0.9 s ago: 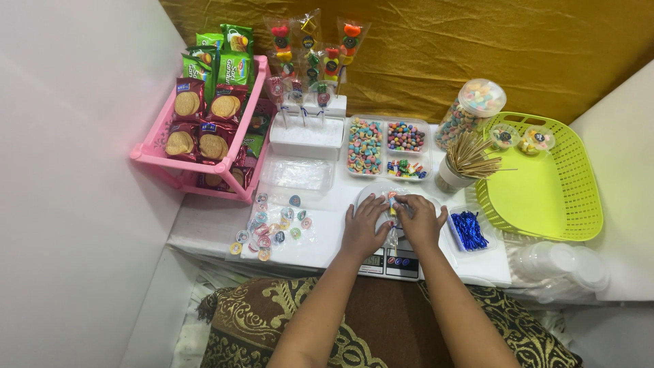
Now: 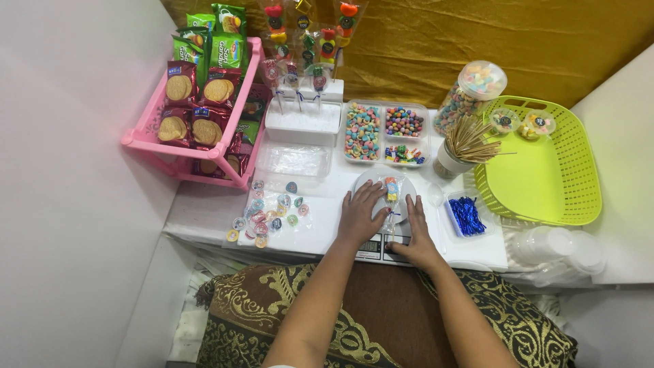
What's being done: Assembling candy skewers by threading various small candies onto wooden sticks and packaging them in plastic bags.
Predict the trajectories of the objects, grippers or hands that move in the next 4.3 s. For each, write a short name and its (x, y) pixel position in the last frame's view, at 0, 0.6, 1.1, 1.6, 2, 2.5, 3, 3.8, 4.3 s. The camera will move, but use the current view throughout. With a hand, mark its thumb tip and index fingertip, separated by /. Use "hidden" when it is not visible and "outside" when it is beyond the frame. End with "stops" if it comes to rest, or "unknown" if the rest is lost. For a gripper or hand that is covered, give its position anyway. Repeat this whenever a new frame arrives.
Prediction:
candy skewer in clear plastic bag: (392, 200) (392, 200) (392, 200) (392, 200) (392, 200) (392, 200) (392, 200) (384, 198) (392, 186)
left hand: (387, 209)/(387, 190) (387, 210)/(387, 190) (388, 209)/(388, 190) (384, 205)/(384, 196) (388, 209)/(387, 185) (385, 210)/(387, 189) (381, 205)/(384, 179) (381, 208)/(397, 206) (398, 202)/(394, 206)
right hand: (387, 245)/(406, 194) (387, 246)/(406, 194) (387, 246)/(403, 195) (401, 238)/(395, 206) (398, 200)/(397, 182) (393, 198)/(394, 179) (404, 203)/(412, 184) (388, 226)/(395, 218) (390, 218)/(399, 209)

